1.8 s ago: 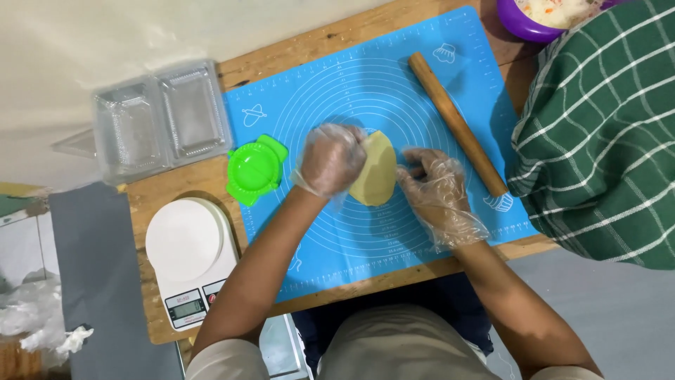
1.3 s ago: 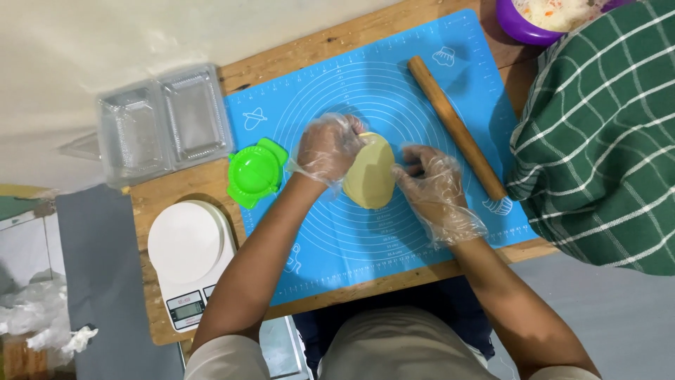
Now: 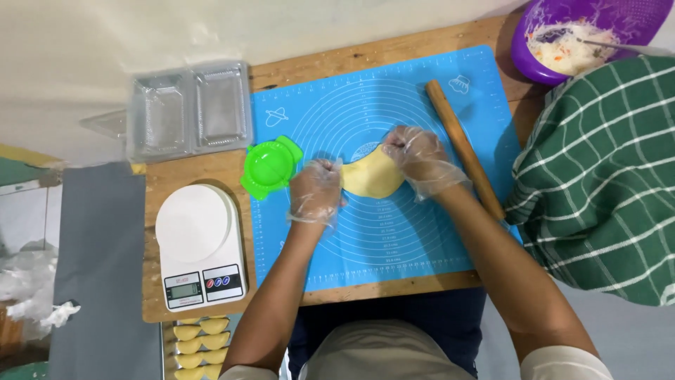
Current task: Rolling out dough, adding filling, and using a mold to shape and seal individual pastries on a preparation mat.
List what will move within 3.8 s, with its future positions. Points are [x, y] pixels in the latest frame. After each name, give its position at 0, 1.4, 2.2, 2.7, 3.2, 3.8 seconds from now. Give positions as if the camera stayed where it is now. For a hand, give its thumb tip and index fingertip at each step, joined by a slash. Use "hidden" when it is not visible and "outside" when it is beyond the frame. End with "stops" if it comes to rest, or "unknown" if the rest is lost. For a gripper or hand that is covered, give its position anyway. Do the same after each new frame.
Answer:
wooden rolling pin: [465, 150] [384, 161] [390, 181] [397, 170] stops
left hand: [339, 170]/[342, 174] [368, 143]/[354, 111] [366, 181]/[364, 149] [373, 191]/[375, 179] [374, 197]/[375, 185] [377, 201]/[373, 191]
right hand: [384, 148]/[381, 144] [402, 158]/[401, 139] [402, 195]/[414, 156] [408, 172]/[412, 138] [412, 175]/[411, 147] [413, 182]/[408, 157]

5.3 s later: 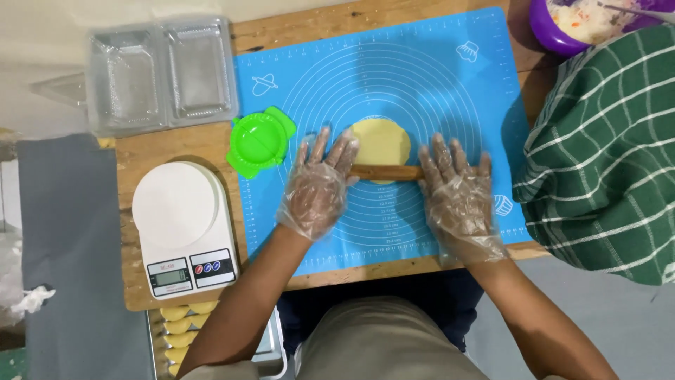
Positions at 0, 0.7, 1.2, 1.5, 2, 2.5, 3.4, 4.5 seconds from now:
wooden rolling pin: [390, 173] [391, 149] [389, 172] [390, 184] [377, 148] [376, 163] [376, 150] [380, 122]
left hand: [355, 178]/[352, 145] [362, 128]/[351, 93] [360, 154]/[358, 130] [355, 183]/[350, 159] [349, 125]/[334, 87] [348, 159]/[340, 120] [347, 128]/[336, 93] [358, 139]/[336, 119]
right hand: [419, 182]/[421, 146] [419, 113]/[430, 82] [415, 167]/[428, 131] [419, 188]/[420, 157] [402, 110]/[412, 74] [403, 148]/[414, 112] [402, 126]/[416, 91] [408, 64]/[425, 27]

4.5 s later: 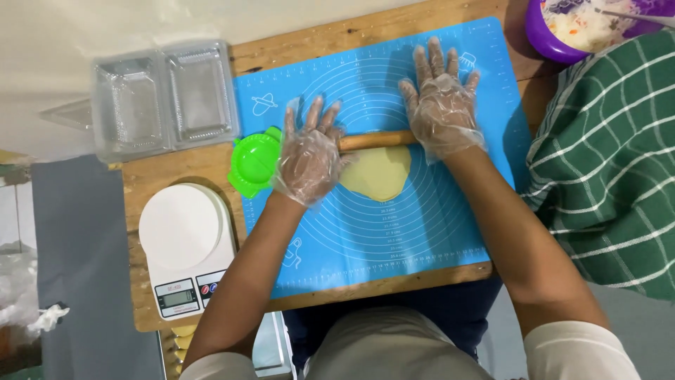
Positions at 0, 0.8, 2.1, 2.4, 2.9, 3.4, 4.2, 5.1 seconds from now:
wooden rolling pin: [380, 139] [387, 162] [387, 196] [383, 194] [370, 163] [365, 142] [367, 162] [380, 166]
left hand: [358, 157]/[336, 137] [358, 174]/[363, 144] [345, 195]/[353, 172] [347, 193]/[345, 175] [342, 148]/[325, 117] [335, 117]/[311, 90] [340, 144]/[338, 112] [348, 162]/[350, 144]
right hand: [405, 82]/[420, 45] [407, 135]/[412, 103] [396, 232]/[422, 186] [403, 220]/[414, 182] [386, 142]/[390, 107] [375, 102]/[383, 65] [385, 141]/[403, 101] [414, 170]/[424, 167]

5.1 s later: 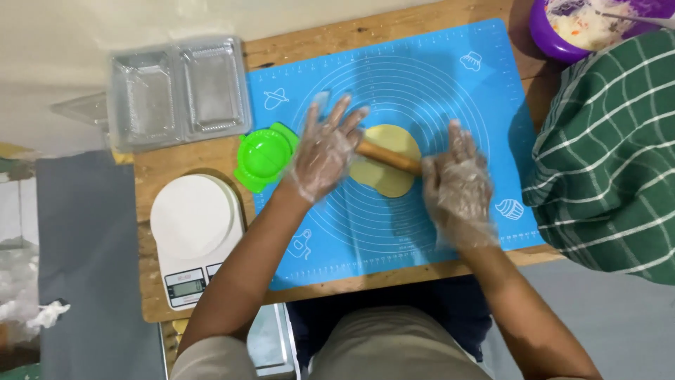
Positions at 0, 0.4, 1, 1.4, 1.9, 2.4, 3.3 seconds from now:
wooden rolling pin: [390, 157] [395, 151] [378, 173] [371, 177] [392, 157] [372, 169] [368, 176]
left hand: [359, 153]/[360, 136] [381, 118]/[384, 87] [353, 155]/[356, 125] [338, 168]/[347, 141] [370, 138]/[369, 110] [346, 152]/[352, 128] [335, 163]/[339, 141]
right hand: [424, 160]/[432, 159] [413, 157]/[437, 126] [381, 207]/[408, 167] [374, 222]/[400, 179] [422, 155]/[442, 130] [391, 192]/[406, 156] [387, 204]/[395, 173]

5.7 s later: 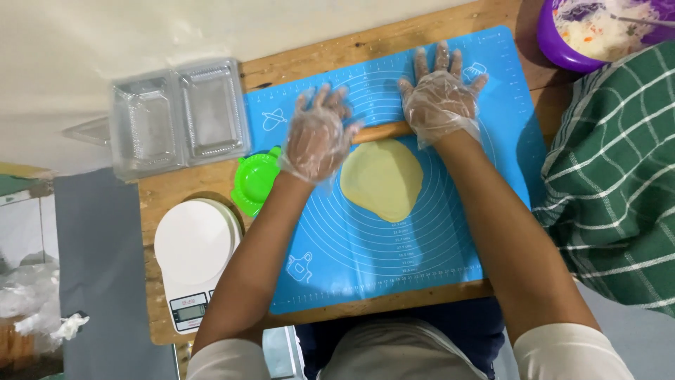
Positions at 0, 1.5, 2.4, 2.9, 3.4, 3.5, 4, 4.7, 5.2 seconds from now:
wooden rolling pin: [383, 131] [404, 166] [398, 208] [395, 166] [389, 171] [385, 176] [373, 192] [369, 205] [365, 210]
left hand: [358, 124]/[350, 114] [397, 166]/[386, 125] [370, 204]/[376, 182] [370, 155]/[371, 133] [368, 135]/[374, 105] [365, 142]/[369, 111] [345, 179]/[348, 147] [338, 203]/[337, 168] [332, 209]/[332, 180]
right hand: [403, 78]/[422, 48] [414, 141]/[419, 101] [405, 253]/[427, 207] [432, 165]/[437, 141] [404, 182]/[423, 144] [399, 194]/[417, 152] [375, 239]/[398, 188] [382, 244]/[408, 203] [380, 261]/[400, 215]

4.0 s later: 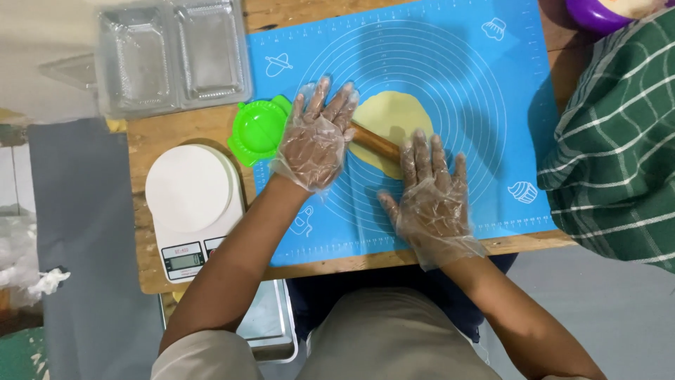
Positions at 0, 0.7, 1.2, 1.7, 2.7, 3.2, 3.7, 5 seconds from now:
wooden rolling pin: [379, 146] [374, 159] [369, 164] [377, 163] [369, 162] [388, 146] [381, 158] [381, 182]
left hand: [351, 131]/[355, 97] [342, 156]/[343, 120] [335, 162]/[336, 133] [339, 142]/[344, 127] [338, 137]/[349, 126] [353, 137]/[361, 110] [347, 146]/[348, 123] [340, 184]/[348, 163]
right hand: [378, 194]/[405, 143] [386, 198]/[414, 158] [382, 216]/[405, 170] [411, 195]/[411, 171] [404, 221]/[389, 191] [411, 206]/[419, 162] [422, 198]/[414, 166] [415, 217]/[415, 176]

